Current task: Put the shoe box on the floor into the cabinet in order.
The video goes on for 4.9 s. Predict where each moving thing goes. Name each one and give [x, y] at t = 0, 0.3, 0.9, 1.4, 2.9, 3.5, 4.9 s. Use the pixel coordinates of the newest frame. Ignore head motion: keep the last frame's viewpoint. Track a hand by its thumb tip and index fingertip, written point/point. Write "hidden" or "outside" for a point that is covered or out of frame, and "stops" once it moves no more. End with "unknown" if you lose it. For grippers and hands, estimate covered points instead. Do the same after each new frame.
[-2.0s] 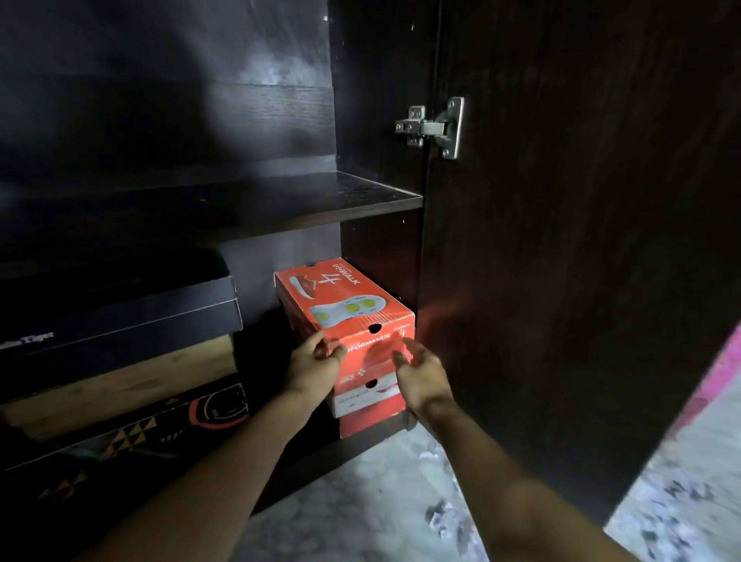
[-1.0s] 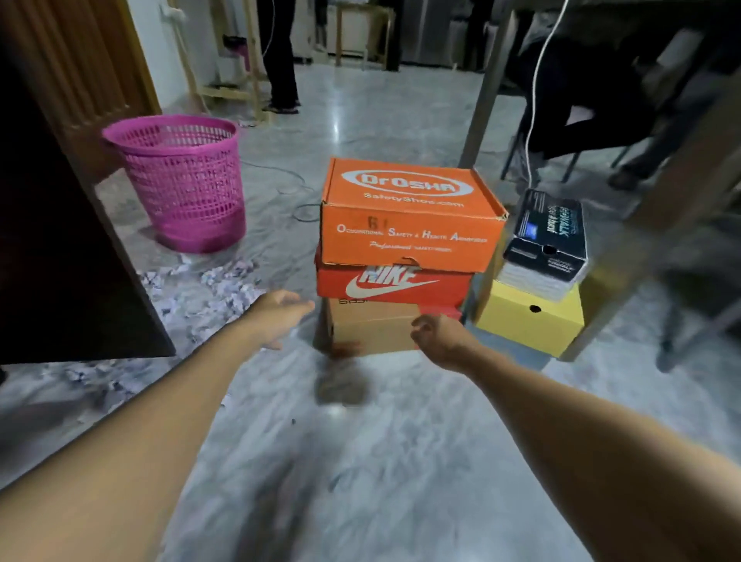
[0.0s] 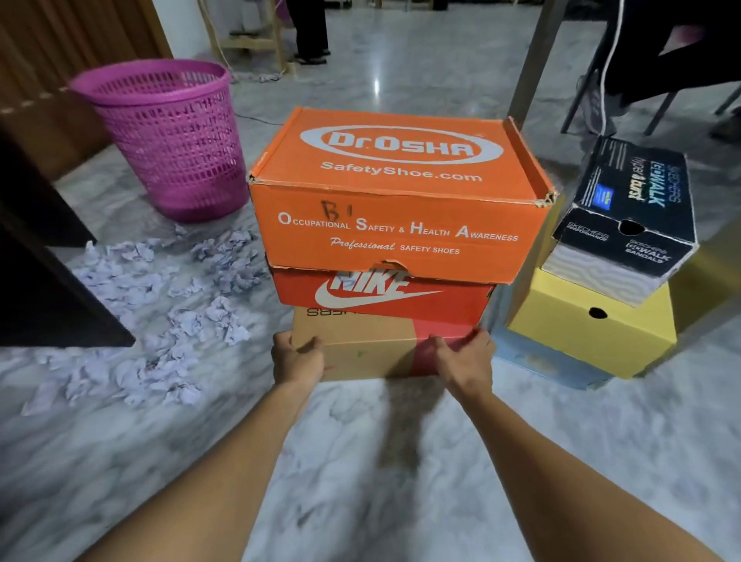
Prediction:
orange Dr. OSHA shoe box: [399, 191] [351, 235] [259, 320] [259, 333] hidden hidden hidden
red Nike shoe box: [380, 294] [336, 355] [253, 496] [253, 496] hidden hidden [253, 407]
tan and red Skechers shoe box: [376, 345] [342, 411] [281, 533] stops
left hand: [318, 337]/[301, 331] [266, 408]/[244, 401] [84, 542]/[92, 536] outside/[16, 382] unknown
right hand: [434, 335]/[465, 329] [408, 399]/[440, 389] [476, 456]/[459, 453] [411, 271]/[388, 279] unknown

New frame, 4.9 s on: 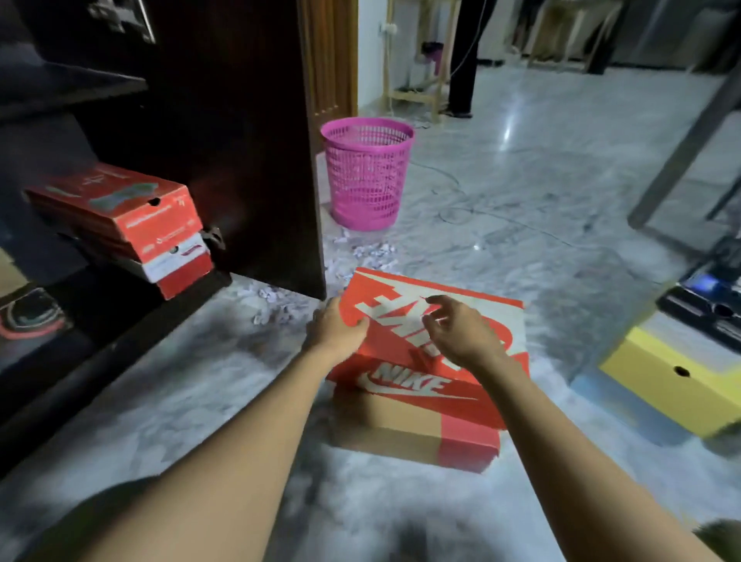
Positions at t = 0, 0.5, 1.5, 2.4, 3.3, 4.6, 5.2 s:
red Nike shoe box: [426, 345] [423, 346] outside outside outside hidden hidden
tan and red Skechers shoe box: [411, 431] [411, 431] [411, 431] hidden hidden [407, 382] [391, 371]
left hand: [369, 317]/[349, 306] [365, 329]/[342, 330] outside unknown
right hand: [425, 319]/[424, 302] [477, 346]/[515, 331] [171, 109]/[235, 45] outside outside [416, 368]/[422, 356] [421, 363]/[463, 350]

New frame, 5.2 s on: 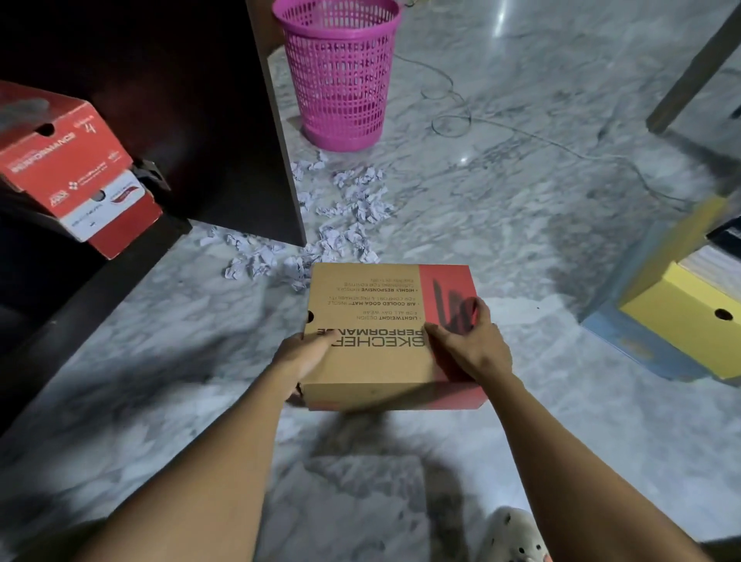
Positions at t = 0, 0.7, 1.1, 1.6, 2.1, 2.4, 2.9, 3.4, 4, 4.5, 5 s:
tan and red Skechers shoe box: [391, 334] outside hidden hidden hidden hidden hidden hidden hidden hidden hidden
black and white Skechers GoWalk box: [722, 249] [722, 249] [722, 249] [722, 249] [722, 249] [722, 249] [722, 249] [722, 249] [722, 249] [722, 249] outside
yellow Lace Lynelle shoe box: [689, 313] [689, 313] [689, 313] [689, 313] [689, 313] [689, 313] [689, 313] [689, 313] [689, 313] [689, 313] [683, 327]
light blue Veranevada shoe box: [631, 336] [631, 336] [631, 336] [631, 336] [631, 336] [631, 336] [631, 336] [631, 336] [631, 336] [631, 336] [642, 358]
left hand: [338, 328]/[329, 342] outside unknown
right hand: [426, 323]/[472, 301] [165, 144]/[202, 45] unknown

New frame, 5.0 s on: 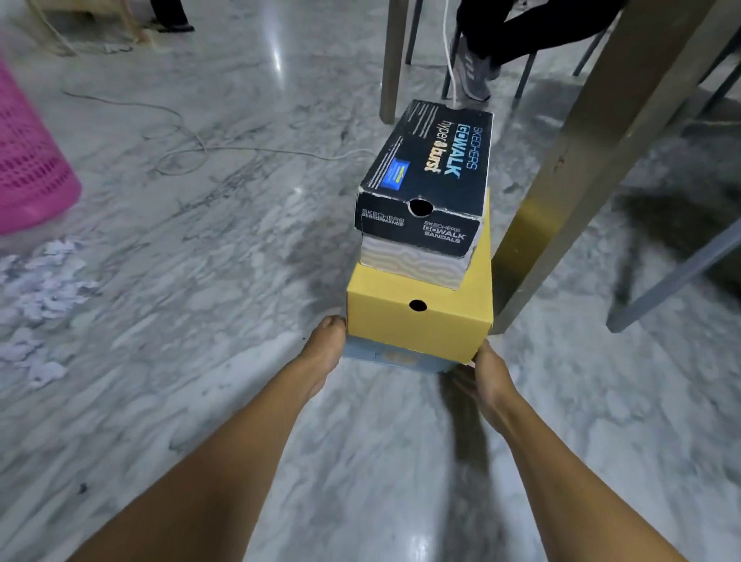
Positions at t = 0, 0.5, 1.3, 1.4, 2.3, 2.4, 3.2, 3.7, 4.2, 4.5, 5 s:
black and white Skechers GoWalk box: [426, 185] [221, 294] outside outside hidden hidden hidden hidden hidden hidden hidden
yellow Lace Lynelle shoe box: [420, 304] outside hidden hidden hidden hidden hidden hidden hidden hidden hidden
light blue Veranevada shoe box: [399, 355] [248, 526] outside stops
left hand: [336, 323]/[350, 328] [159, 490]/[194, 468] outside outside unknown
right hand: [471, 334]/[452, 331] [341, 385]/[323, 408] [118, 368]/[158, 350] [3, 356]/[77, 337] unknown

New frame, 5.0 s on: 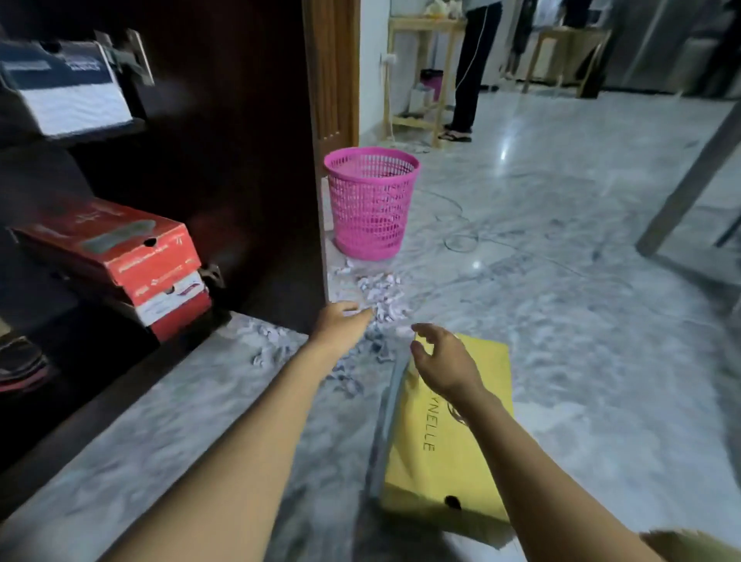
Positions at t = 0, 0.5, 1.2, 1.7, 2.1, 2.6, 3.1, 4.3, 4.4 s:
yellow Lace Lynelle shoe box: [449, 435] [478, 435] [452, 368] [88, 219] outside outside outside outside outside
left hand: [373, 307]/[365, 309] [426, 398]/[410, 412] [378, 357]/[365, 367] [103, 217]/[153, 243] outside outside outside [246, 185]/[249, 182] [289, 229]/[292, 227]
right hand: [411, 342]/[411, 325] [472, 397]/[500, 375] [444, 335]/[440, 310] [261, 232]/[256, 185] [73, 36]/outside outside outside [287, 195]/[293, 183] [323, 235]/[327, 224]

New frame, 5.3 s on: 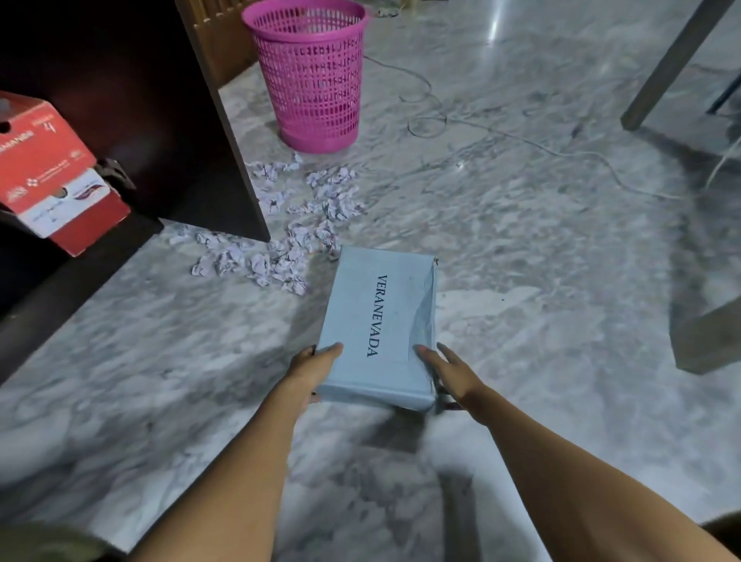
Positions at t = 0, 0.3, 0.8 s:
light blue Veranevada shoe box: [380, 327] [374, 325] [298, 270]
left hand: [341, 346]/[337, 352] [343, 352]/[338, 356] [263, 296]/[267, 307]
right hand: [418, 348]/[434, 343] [412, 344]/[408, 338] [359, 286]/[351, 261]

